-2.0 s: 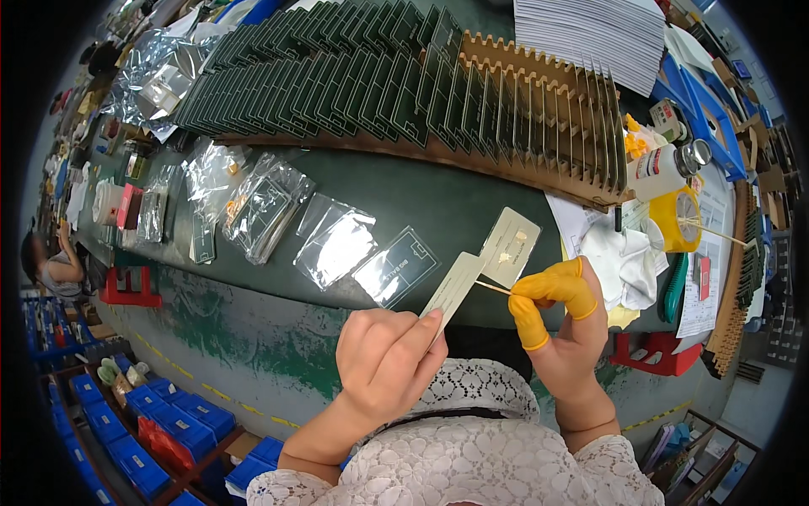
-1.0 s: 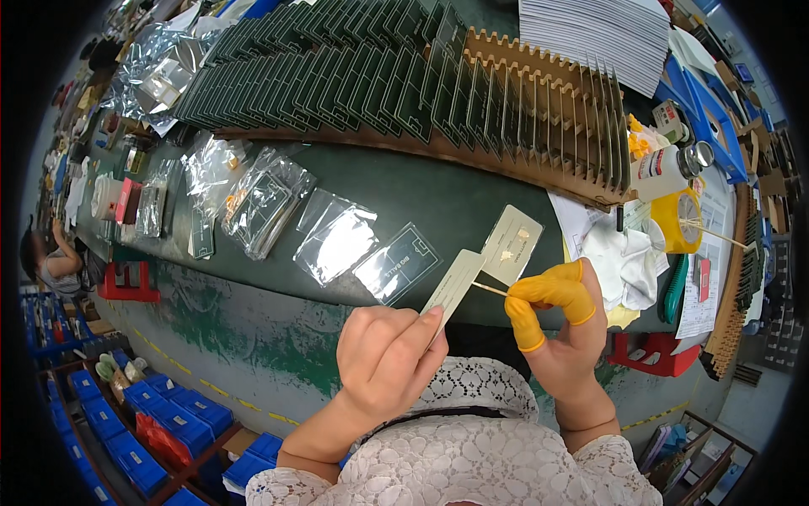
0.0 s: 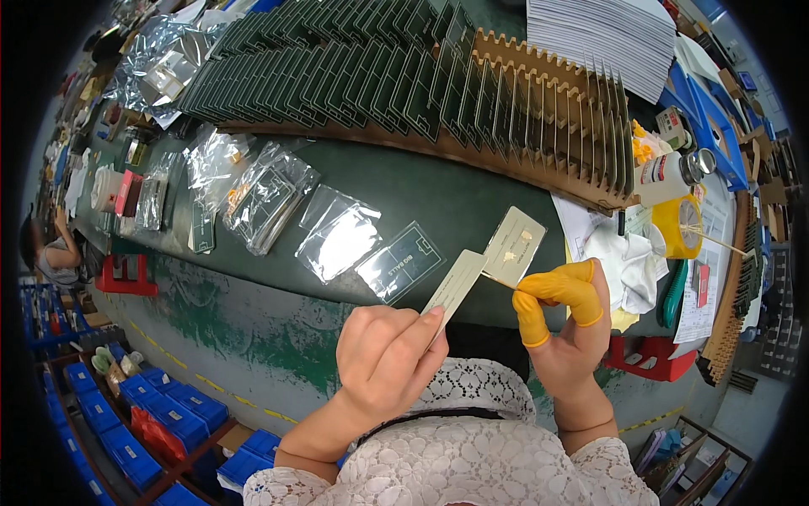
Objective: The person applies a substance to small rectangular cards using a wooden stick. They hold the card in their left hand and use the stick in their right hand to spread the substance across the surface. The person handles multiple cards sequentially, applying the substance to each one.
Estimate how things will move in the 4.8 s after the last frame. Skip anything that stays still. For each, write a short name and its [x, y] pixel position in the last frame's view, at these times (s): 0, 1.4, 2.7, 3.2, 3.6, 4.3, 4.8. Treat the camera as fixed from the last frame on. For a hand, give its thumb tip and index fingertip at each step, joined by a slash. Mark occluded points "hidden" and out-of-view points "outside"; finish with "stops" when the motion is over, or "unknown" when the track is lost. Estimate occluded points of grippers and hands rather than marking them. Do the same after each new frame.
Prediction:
thin wooden stick: [506, 283] [523, 288] [500, 297] [498, 297] [501, 295] [496, 300] [491, 308]
right hand: [510, 302]/[529, 286] [517, 299]/[537, 286] [505, 310]/[522, 296] [503, 310]/[519, 297] [504, 310]/[522, 294] [499, 318]/[518, 301] [497, 323]/[515, 304]

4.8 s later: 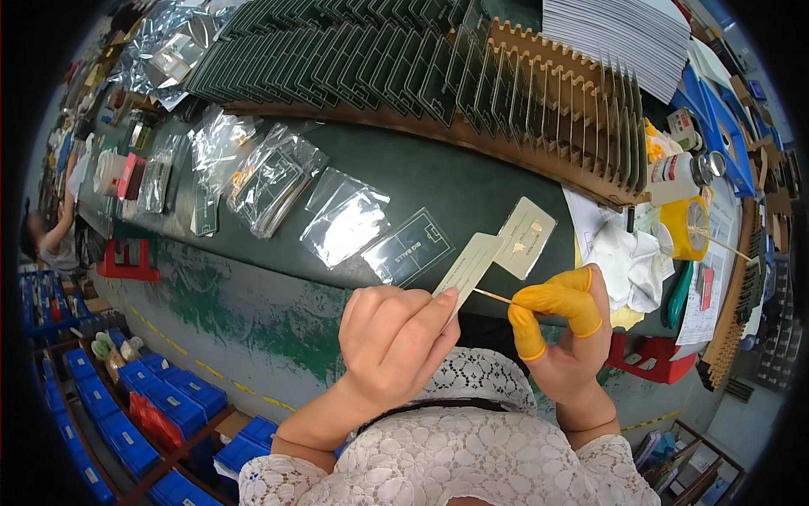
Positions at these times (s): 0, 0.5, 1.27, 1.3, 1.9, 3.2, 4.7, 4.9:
cream and green rectangular card: [463, 276] [461, 276] [458, 275] [458, 275] [419, 258] [450, 278] stops
thin wooden stick: [501, 299] [504, 292] [494, 296] [491, 300] [538, 261] [486, 305] [488, 305] [492, 300]
left hand: [435, 303]/[448, 296] [434, 303]/[446, 295] [436, 307]/[443, 288] [434, 305]/[443, 288] [406, 270]/[384, 272] [427, 306]/[427, 313] stops
right hand: [505, 314]/[525, 295] [508, 308]/[528, 292] [495, 316]/[511, 300] [495, 316]/[510, 300] [544, 278]/[554, 268] [489, 323]/[505, 304] [489, 321]/[508, 303] [493, 319]/[511, 300]

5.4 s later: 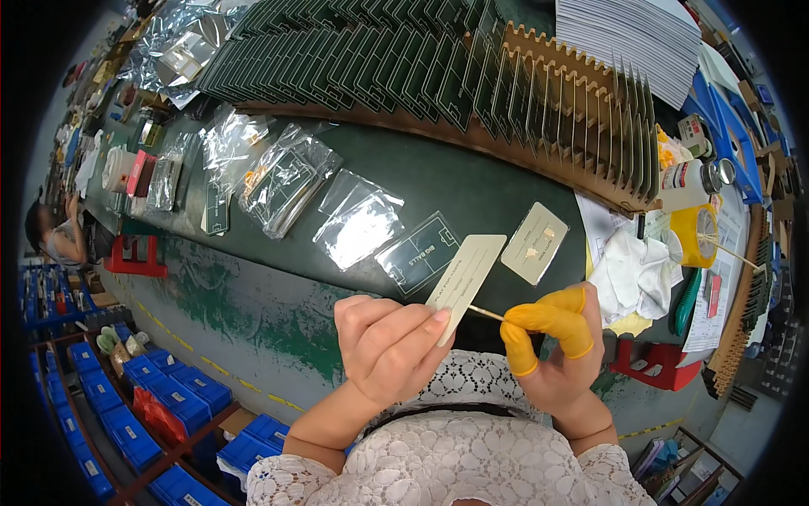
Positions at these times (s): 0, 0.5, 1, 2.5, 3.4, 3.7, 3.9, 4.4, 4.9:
cream and green rectangular card: [463, 285] [444, 267] [450, 269] [462, 281] stops
thin wooden stick: [494, 316] [548, 267] [549, 267] [493, 315] [481, 330] [480, 328] [475, 337] [484, 326] [480, 337]
left hand: [438, 313]/[443, 320] [418, 293]/[419, 301] [432, 300]/[430, 302] [438, 311]/[441, 318] [437, 310]/[440, 314] [438, 309]/[441, 316] [438, 308]/[440, 314] [445, 316]/[440, 312] [446, 319]/[442, 310]
right hand: [495, 331]/[512, 314] [553, 283]/[564, 272] [555, 283]/[565, 273] [497, 328]/[513, 312] [487, 342]/[501, 325] [485, 342]/[500, 323] [479, 350]/[494, 332] [486, 342]/[502, 323] [483, 351]/[498, 331]

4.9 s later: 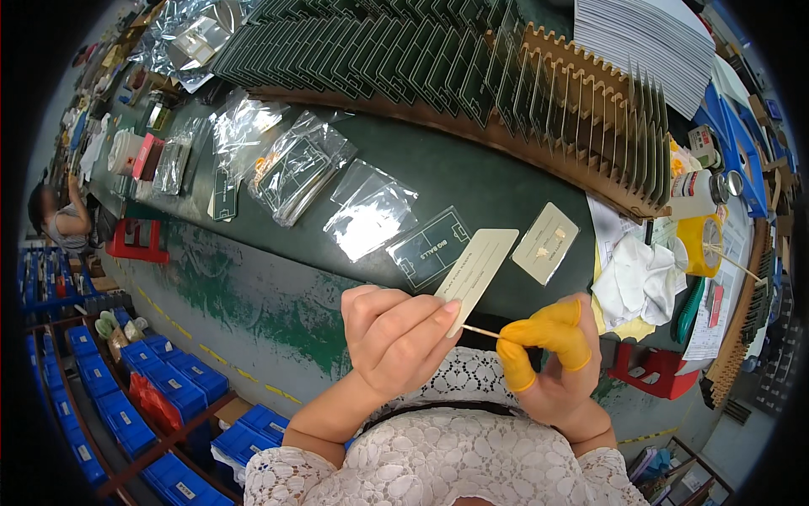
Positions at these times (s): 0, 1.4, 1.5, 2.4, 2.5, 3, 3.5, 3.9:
cream and green rectangular card: [474, 276] [449, 257] [450, 257] [473, 272] stops
thin wooden stick: [490, 334] [553, 267] [553, 268] [487, 331] [486, 329] stops
left hand: [456, 315]/[455, 305] [422, 280]/[422, 289] [431, 281]/[424, 283] [450, 298]/[446, 306] [451, 298]/[447, 306] [453, 307]/[450, 302] [449, 298]/[446, 307] [449, 298]/[447, 305]
right hand: [491, 349]/[509, 329] [557, 284]/[569, 272] [558, 283]/[570, 271] [488, 347]/[505, 328] stops

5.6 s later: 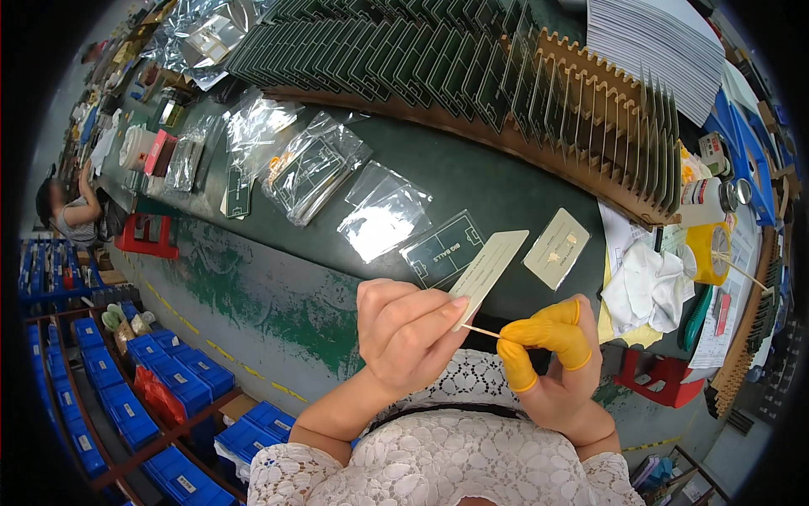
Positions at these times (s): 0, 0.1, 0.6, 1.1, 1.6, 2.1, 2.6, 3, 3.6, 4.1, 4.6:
cream and green rectangular card: [484, 276] [482, 276] [484, 275] [479, 271] [485, 269] [485, 270] [485, 272] [484, 273] [483, 273] [437, 249] [448, 254]
thin wooden stick: [490, 334] [494, 328] [491, 332] [502, 334] [503, 348] [495, 338] [492, 335] [495, 335] [503, 320] [592, 295] [588, 260]
right hand: [494, 350]/[509, 331] [496, 347]/[513, 326] [491, 352]/[508, 330] [506, 346]/[523, 329] [501, 353]/[519, 338] [492, 349]/[511, 330] [489, 347]/[509, 328] [491, 350]/[510, 329] [491, 347]/[508, 336] [579, 321]/[607, 320] [584, 281]/[598, 258]

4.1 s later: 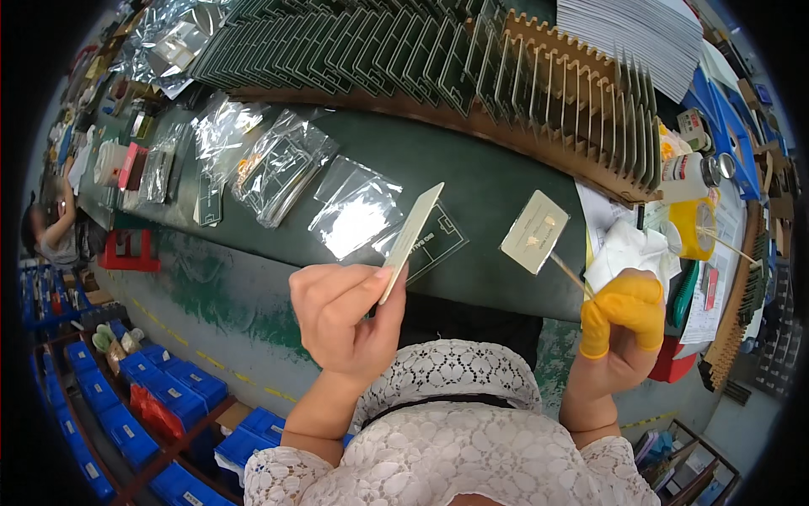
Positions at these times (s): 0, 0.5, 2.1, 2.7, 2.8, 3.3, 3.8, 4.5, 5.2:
cream and green rectangular card: [410, 240] [421, 244] [455, 258] [454, 258] [454, 259] [453, 258] [412, 230] [434, 237] [463, 258]
thin wooden stick: [575, 278] [569, 242] [470, 320] [471, 317] [468, 320] [465, 324] [558, 242] [548, 255] [474, 328]
left hand: [394, 268]/[388, 276] [395, 269]/[394, 280] [434, 287]/[430, 292] [436, 287]/[429, 291] [436, 287]/[429, 292] [433, 286]/[428, 294] [387, 249]/[379, 252] [413, 260]/[403, 263] [438, 287]/[438, 290]
right hand: [563, 305]/[593, 303] [566, 264]/[580, 239] [481, 339]/[486, 322] [483, 336]/[488, 318] [482, 339]/[487, 321] [478, 343]/[481, 327] [567, 266]/[579, 250] [559, 272]/[567, 258] [484, 344]/[491, 329]

